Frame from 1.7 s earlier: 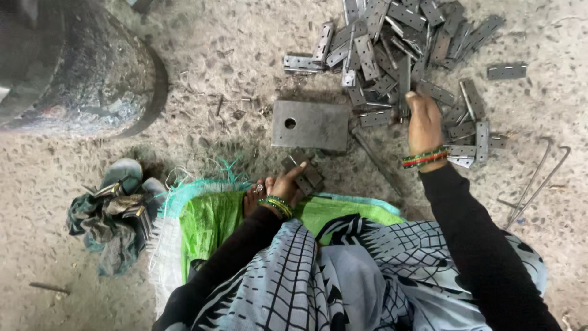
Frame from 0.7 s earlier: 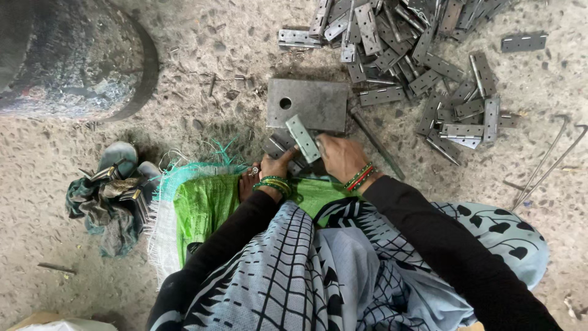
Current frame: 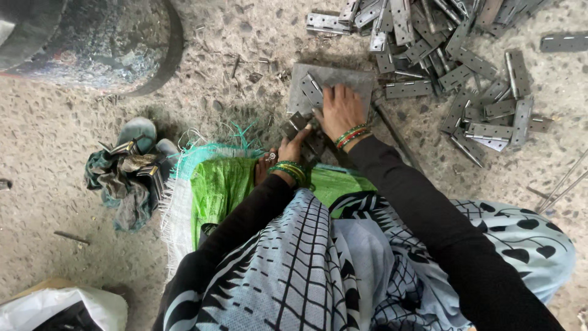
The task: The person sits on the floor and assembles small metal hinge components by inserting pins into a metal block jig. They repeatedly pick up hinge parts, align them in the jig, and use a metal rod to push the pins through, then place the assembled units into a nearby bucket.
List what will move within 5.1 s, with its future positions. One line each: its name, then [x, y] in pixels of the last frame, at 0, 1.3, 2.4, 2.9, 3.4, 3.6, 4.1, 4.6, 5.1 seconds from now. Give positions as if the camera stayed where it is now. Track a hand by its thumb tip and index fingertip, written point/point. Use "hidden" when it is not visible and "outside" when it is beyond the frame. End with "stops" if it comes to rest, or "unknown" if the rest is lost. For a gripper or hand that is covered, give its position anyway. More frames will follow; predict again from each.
steel hinge: [314, 91] [325, 123] hidden hidden hidden hidden hidden hidden hidden
steel hinge: [478, 64] [478, 64] [485, 29] [344, 88] [333, 101] [331, 108] [321, 121] hidden hidden
steel hinge: [454, 79] [454, 79] [454, 79] [454, 79] [454, 79] [454, 79] [454, 79] [454, 79] [445, 64]
right hand: [317, 110]/[330, 85] [338, 127]/[340, 125] [489, 46]/[495, 30] [357, 110]/[352, 85] [340, 125]/[354, 108] [336, 129]/[353, 113] [334, 134]/[335, 129] [384, 99]/[376, 90] [443, 70]/[450, 62]

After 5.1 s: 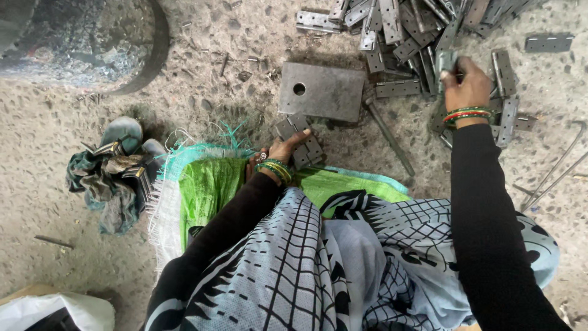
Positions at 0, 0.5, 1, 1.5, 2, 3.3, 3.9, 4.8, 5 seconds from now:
steel hinge: [446, 70] [355, 89] [312, 126] [314, 118] hidden hidden hidden hidden hidden
brownish steel hinge: hidden hidden hidden hidden hidden [440, 60] [346, 99] [308, 123] [307, 124]
steel hinge: [398, 88] [398, 88] [398, 88] [398, 88] [398, 88] [398, 88] [398, 88] [394, 91] [376, 88]
left hand: [305, 130]/[304, 129] [302, 128]/[297, 129] [309, 126]/[304, 127] [296, 123]/[300, 122] [304, 126]/[303, 124] [303, 129]/[304, 126] [302, 129]/[303, 126] [288, 124]/[300, 124] [287, 123]/[300, 125]
right hand: [443, 75]/[450, 67] [370, 85]/[366, 90] [320, 139]/[331, 129] [323, 132]/[326, 126] [435, 74]/[454, 68] [437, 67]/[449, 53] [357, 111]/[354, 87] [394, 99]/[407, 82] [362, 96]/[377, 77]

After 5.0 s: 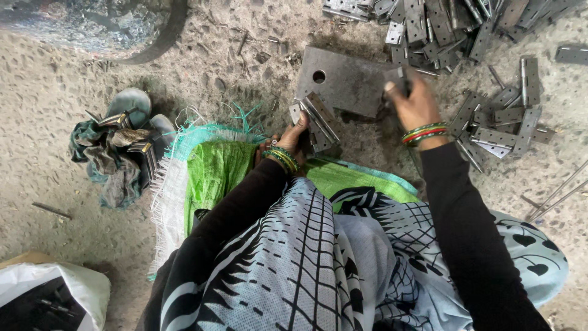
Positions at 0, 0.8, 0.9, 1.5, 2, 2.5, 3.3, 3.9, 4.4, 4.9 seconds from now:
bunch of metal hinges: [315, 123] [318, 124] [318, 124] [308, 117] [310, 114] [325, 87] [356, 84] [354, 81] [355, 83] [340, 70]
slim metal hammer: [413, 158] [413, 158] [413, 158] [413, 158] [413, 158] [396, 114] [489, 35] [374, 78] [365, 77] [384, 69]
steel hinge: [397, 85] [328, 119] [328, 120] hidden hidden hidden hidden hidden hidden hidden
steel hinge: [399, 54] [396, 64] [381, 85] [326, 106] [332, 106] hidden hidden hidden hidden hidden
left hand: [301, 114]/[312, 117] [316, 114]/[319, 115] [314, 114]/[317, 115] [307, 111]/[309, 111] [304, 110]/[306, 109] [344, 106]/[335, 88] [369, 99]/[370, 71] [366, 97]/[368, 71] [365, 98]/[366, 69] [352, 88]/[346, 69]
right hand: [382, 92]/[399, 73] [394, 78]/[383, 79] [394, 77]/[374, 94] [335, 122]/[349, 111] [347, 111]/[349, 104] [379, 137]/[386, 118] [448, 99]/[438, 93] [381, 116]/[387, 82] [378, 117]/[377, 89] [404, 96]/[411, 96]

